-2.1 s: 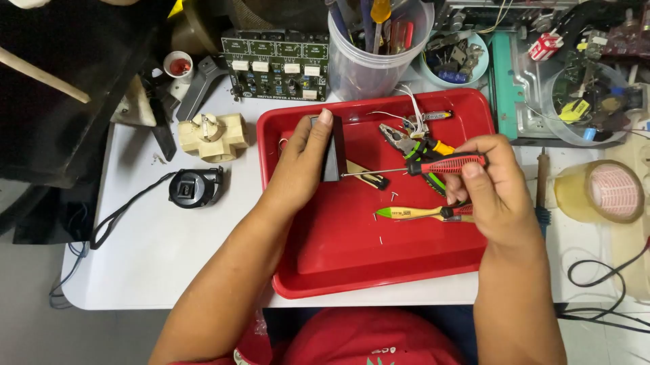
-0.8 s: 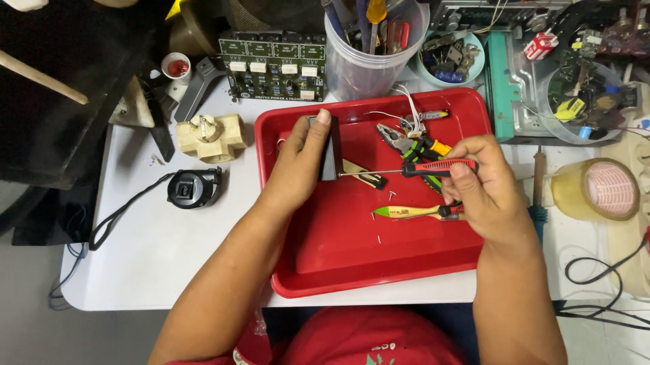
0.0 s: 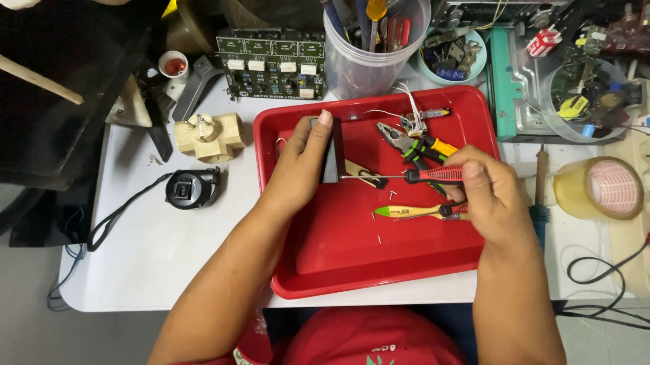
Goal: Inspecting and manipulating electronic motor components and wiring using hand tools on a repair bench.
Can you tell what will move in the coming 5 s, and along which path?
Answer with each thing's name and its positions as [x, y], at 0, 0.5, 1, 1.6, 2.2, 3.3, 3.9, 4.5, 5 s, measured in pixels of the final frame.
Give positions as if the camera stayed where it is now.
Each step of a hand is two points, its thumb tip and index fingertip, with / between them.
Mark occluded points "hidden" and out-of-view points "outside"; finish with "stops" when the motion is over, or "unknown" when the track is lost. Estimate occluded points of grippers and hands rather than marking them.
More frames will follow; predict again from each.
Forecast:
right hand: [468, 163]/[447, 182] [452, 179]/[455, 164] [448, 188]/[451, 167] [453, 173]/[446, 180] [447, 192]/[453, 170] [454, 184]/[453, 167] [452, 177]/[443, 155] [450, 173]/[444, 184] [446, 188]/[447, 167]

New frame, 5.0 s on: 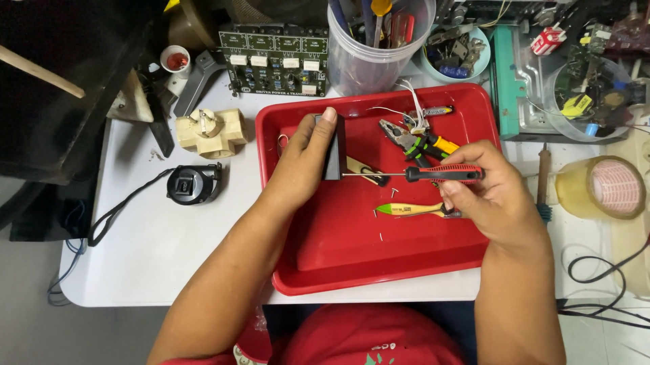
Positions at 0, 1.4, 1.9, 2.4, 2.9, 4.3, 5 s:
right hand: [448, 185]/[449, 164] [453, 173]/[448, 184] [446, 186]/[447, 168] [456, 170]/[447, 182] [452, 183]/[454, 164] [464, 171]/[460, 188] [460, 174]/[459, 163]

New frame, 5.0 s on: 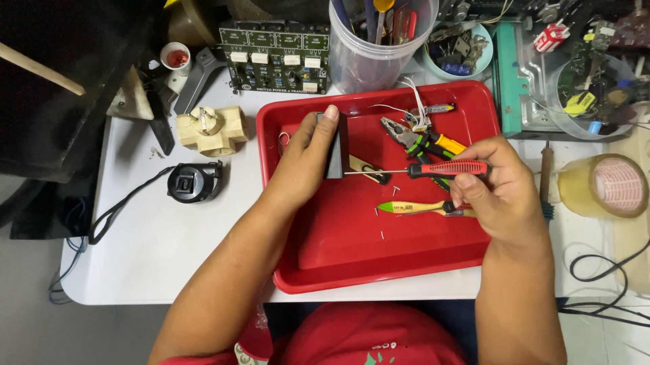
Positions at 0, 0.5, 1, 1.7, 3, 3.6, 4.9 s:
black plastic box: [335, 147] [338, 148] [325, 132] [329, 135] [330, 133] [330, 135] [332, 130]
red and black screwdriver: [426, 169] [428, 172] [481, 166] [479, 166] [400, 180] [397, 184] [435, 178]
small silver screw: [344, 172] [347, 174] [307, 163] [310, 165] [325, 167] hidden hidden
left hand: [333, 110]/[338, 138] [335, 111]/[337, 141] [291, 93]/[355, 91] [295, 95]/[356, 96] [307, 101]/[334, 97] [310, 105]/[334, 103] [313, 110]/[331, 88]
right hand: [462, 173]/[461, 162] [468, 176]/[467, 172] [539, 156]/[524, 149] [534, 154]/[516, 148] [434, 192]/[435, 174] [418, 196]/[416, 181] [472, 167]/[462, 167]

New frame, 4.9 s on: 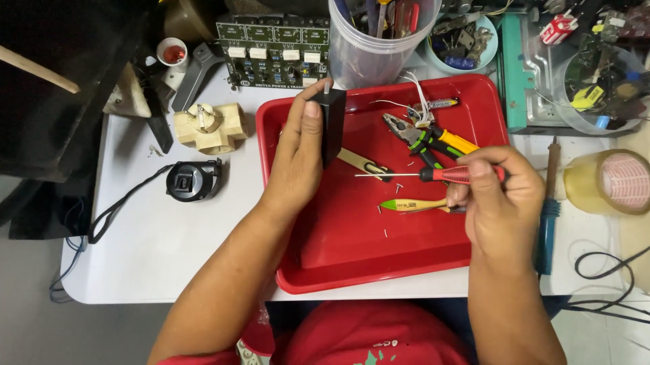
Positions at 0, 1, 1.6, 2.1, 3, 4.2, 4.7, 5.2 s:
black plastic box: [331, 126] [326, 129] [329, 134] [338, 143] [353, 150] [356, 151] [360, 157] [342, 143]
red and black screwdriver: [438, 174] hidden [390, 212] [460, 140] [418, 147] [403, 150] [421, 140] [442, 128]
small silver screw: [380, 209] hidden hidden [404, 115] [380, 127] [376, 127] [369, 121] [363, 116]
left hand: [312, 106]/[330, 83] [291, 90]/[344, 96] [293, 90]/[352, 102] [308, 100]/[364, 107] [329, 111]/[367, 105] [333, 119]/[367, 108] [347, 125]/[376, 112] [320, 99]/[357, 106]
right hand: [475, 163]/[465, 163] [386, 217]/[387, 216] [375, 209]/[376, 203] [421, 120]/[422, 114] [390, 129]/[388, 124] [381, 131]/[385, 127] [384, 131]/[392, 133] [429, 134]/[427, 101]

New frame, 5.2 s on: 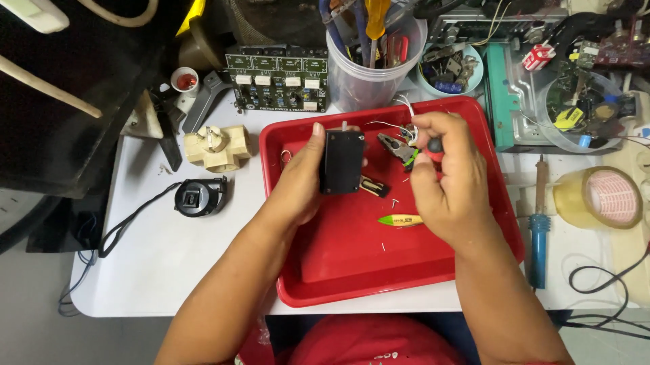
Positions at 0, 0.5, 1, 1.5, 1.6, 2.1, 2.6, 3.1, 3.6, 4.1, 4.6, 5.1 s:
black plastic box: [342, 162] [339, 158] [340, 158] [342, 159] [341, 159] [332, 155] stops
red and black screwdriver: [434, 149] [452, 128] [437, 130] [434, 130] [430, 130] [421, 131] [419, 134] [418, 130] [415, 131] stops
small silver screw: [362, 138] [357, 133] [357, 131] [357, 131] [356, 130] [347, 128] [346, 127] stops
left hand: [322, 123]/[357, 129] [317, 123]/[353, 127] [318, 123]/[355, 129] [323, 127]/[352, 128] [322, 127]/[348, 129] [316, 126]/[336, 125] [315, 129]/[335, 123] [311, 124]/[334, 123] [306, 121]/[332, 119] [309, 120]/[328, 117] [312, 120]/[333, 120] [315, 117]/[335, 116]
right hand: [422, 154]/[419, 125] [488, 138]/[500, 110] [466, 134]/[479, 120] [460, 141]/[473, 122] [461, 144]/[468, 122] [455, 129]/[454, 120] [461, 130]/[445, 119] [461, 141]/[454, 116] [450, 148]/[451, 124] [449, 150]/[452, 129] [456, 143]/[449, 125] [452, 146]/[446, 126]

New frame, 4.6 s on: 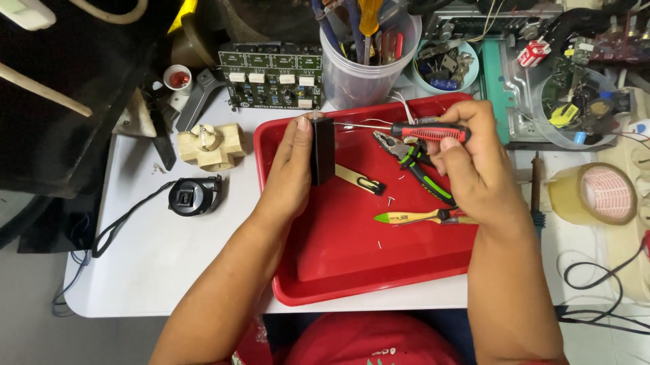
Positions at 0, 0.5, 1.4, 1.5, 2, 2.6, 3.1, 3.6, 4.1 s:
right hand: [452, 141]/[444, 123] [447, 144]/[442, 123] [458, 119]/[444, 146] [454, 136]/[449, 122] [442, 145]/[447, 119] [452, 139]/[450, 118] [452, 137]/[451, 114] [450, 128]/[448, 115] [452, 121]/[444, 139]

